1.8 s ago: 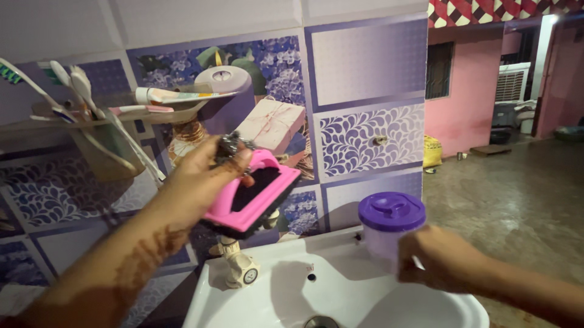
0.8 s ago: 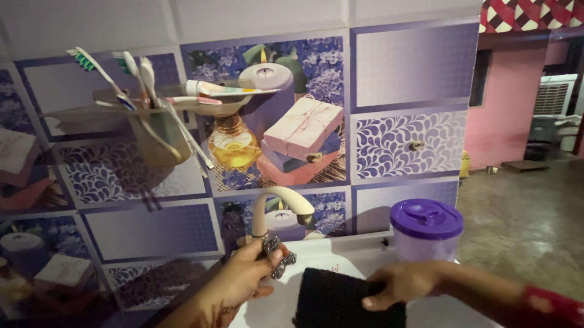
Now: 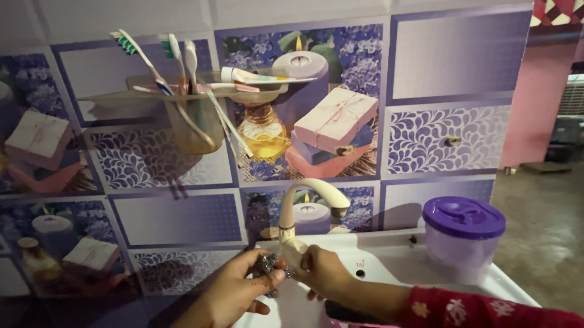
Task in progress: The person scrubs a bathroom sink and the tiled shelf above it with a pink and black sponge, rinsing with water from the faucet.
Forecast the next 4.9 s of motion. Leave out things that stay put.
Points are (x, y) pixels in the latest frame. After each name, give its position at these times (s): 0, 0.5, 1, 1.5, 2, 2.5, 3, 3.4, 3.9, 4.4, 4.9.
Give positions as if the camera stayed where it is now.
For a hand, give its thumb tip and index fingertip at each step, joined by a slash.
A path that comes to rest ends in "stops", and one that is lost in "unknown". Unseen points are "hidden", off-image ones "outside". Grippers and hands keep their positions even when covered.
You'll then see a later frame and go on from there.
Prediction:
pink and black scrub sponge with handle: (358, 318) (358, 318) (358, 318) (358, 318) (353, 315) (358, 283) (343, 282) (336, 281) (328, 272) (307, 261) (289, 256)
steel wool scourer: (269, 268) (290, 251) (336, 244) (359, 247) (335, 245) (326, 234) (320, 250) (306, 251) (288, 252) (271, 253) (252, 249)
left hand: (279, 275)/(281, 269) (296, 259)/(301, 245) (336, 251)/(337, 241) (360, 252)/(367, 242) (332, 255)/(341, 242) (323, 248)/(325, 232) (334, 280)/(321, 255) (321, 283)/(312, 266) (314, 275)/(302, 254) (294, 263)/(286, 245) (276, 258)/(271, 241)
right hand: (289, 271)/(306, 267) (290, 264)/(301, 243) (340, 250)/(339, 254) (375, 275)/(367, 274) outside/(363, 310) (361, 274)/(354, 257) (341, 269)/(331, 249) (335, 251)/(331, 225) (349, 298)/(351, 306) (398, 318)/(398, 320) (388, 325)/outside

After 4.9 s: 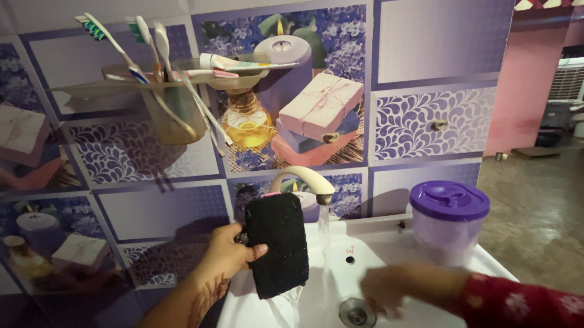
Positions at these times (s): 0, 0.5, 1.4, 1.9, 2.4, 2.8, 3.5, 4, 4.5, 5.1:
pink and black scrub sponge with handle: (276, 244) (270, 246) (276, 251) (294, 254) (352, 272) (357, 238) (345, 225) (348, 221) (378, 238) (411, 263)
steel wool scourer: (241, 239) (231, 241) (236, 241) (268, 242) (296, 242) (316, 243) (317, 255) (311, 250) (327, 260) (333, 260)
left hand: (265, 246)/(261, 230) (258, 247)/(253, 232) (261, 253)/(258, 232) (281, 255)/(278, 233) (340, 277)/(333, 265) (333, 255)/(329, 245) (322, 261)/(320, 248) (318, 257)/(314, 248) (330, 270)/(329, 259) (330, 267)/(329, 249)
right hand: (379, 309)/(368, 313) (313, 222)/(305, 261) (311, 239)/(304, 252) (326, 247)/(322, 228) (354, 259)/(348, 244) (361, 235)/(348, 207) (348, 231)/(333, 206) (347, 230)/(333, 201) (364, 240)/(348, 206) (402, 254)/(392, 224)

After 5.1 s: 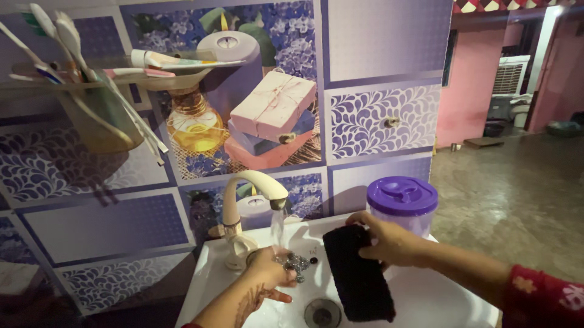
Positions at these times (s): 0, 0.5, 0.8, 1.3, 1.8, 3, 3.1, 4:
pink and black scrub sponge with handle: (358, 272) (351, 281) (326, 286) stops
round purple lid: (402, 195) (402, 195) (402, 195) (402, 195) (396, 199) (408, 208) (415, 206) (410, 189)
translucent plastic container: (402, 225) (402, 225) (402, 225) (402, 225) (402, 225) (413, 226) (418, 226) (436, 222)
left hand: (292, 273)/(291, 254) (295, 265)/(295, 263) (295, 271)/(291, 263) (264, 275)/(268, 254) (273, 276)/(264, 274) (421, 236)/(386, 187) (418, 239)/(388, 184) (428, 222)/(377, 182)
right hand: (361, 254)/(351, 224) (348, 254)/(331, 230) (299, 277)/(293, 249) (341, 247)/(330, 235) (380, 215)/(385, 172) (392, 220)/(388, 176) (396, 223)/(391, 175) (395, 213)/(380, 175)

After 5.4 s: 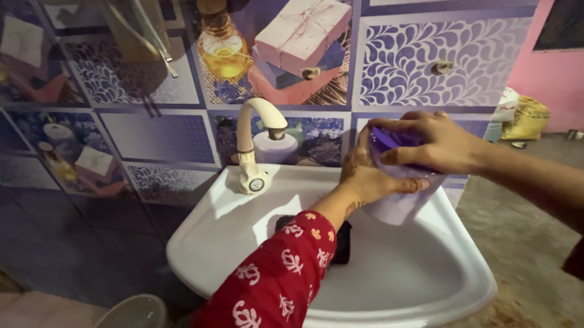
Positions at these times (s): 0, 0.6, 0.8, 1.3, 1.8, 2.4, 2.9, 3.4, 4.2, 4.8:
round purple lid: (401, 144) (415, 138) (415, 143) (413, 151) (415, 147) (373, 130) (303, 202) (276, 205) (189, 205) (201, 191)
translucent plastic container: (398, 190) (416, 180) (418, 181) (411, 185) (413, 189) (412, 183) stops
left hand: (421, 187)/(376, 124) (432, 172)/(398, 129) (448, 191)/(394, 139) (426, 189)/(398, 134) (406, 195)/(411, 160) (366, 179)/(360, 154) (288, 183)/(284, 179) (270, 188)/(262, 183) (179, 183)/(177, 173) (191, 172)/(193, 154)
right hand: (392, 160)/(379, 124) (408, 146)/(401, 116) (403, 152)/(405, 120) (403, 167)/(391, 130) (447, 160)/(386, 156) (392, 144)/(356, 84) (420, 178)/(415, 180) (420, 193)/(421, 193) (315, 135)/(313, 134) (394, 185)/(392, 163)

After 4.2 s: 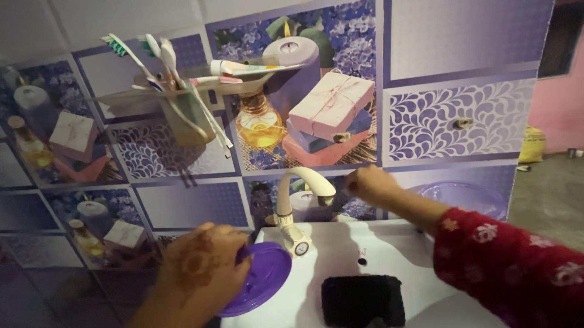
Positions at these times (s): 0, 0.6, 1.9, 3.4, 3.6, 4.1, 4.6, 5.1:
pink and black scrub sponge with handle: (362, 300) (362, 300) (362, 300) (361, 303) (383, 319) (399, 264) (389, 260) (391, 280)
round purple lid: (255, 277) (265, 261) (353, 268) (448, 196) stops
left hand: (248, 256)/(245, 246) (261, 245)/(259, 227) (332, 242)/(323, 233) (285, 254)/(289, 246) (288, 245)/(293, 240) (303, 249)/(315, 229) (312, 241)/(320, 232) (313, 245)/(320, 235)
right hand: (350, 190)/(348, 189) (445, 237)/(438, 215) (387, 291)/(367, 282) (346, 294)/(348, 273) (345, 299)/(357, 290) (359, 250)/(367, 238) (364, 275)/(359, 263) (371, 294)/(365, 293)

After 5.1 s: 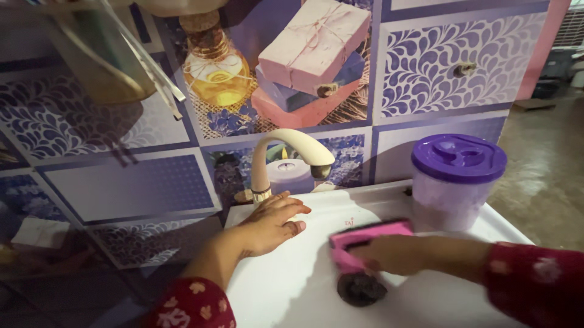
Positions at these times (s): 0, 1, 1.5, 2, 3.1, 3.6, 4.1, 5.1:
pink and black scrub sponge with handle: (369, 244) (329, 232) (344, 225) (419, 267) outside (439, 308) (416, 315) (306, 324)
left hand: (304, 226)/(308, 213) (304, 228)/(306, 205) (300, 232)/(307, 213) (343, 304)/(347, 300) (243, 275)/(259, 274) (271, 292)/(268, 273) (266, 282)/(266, 274) (264, 274)/(269, 267)
right hand: (367, 268)/(359, 267) (314, 209)/(323, 213) (337, 245)/(339, 230) (404, 264)/(399, 250) (371, 325)/(334, 314) (427, 294)/(388, 297) (413, 308)/(383, 310) (324, 307)/(299, 301)

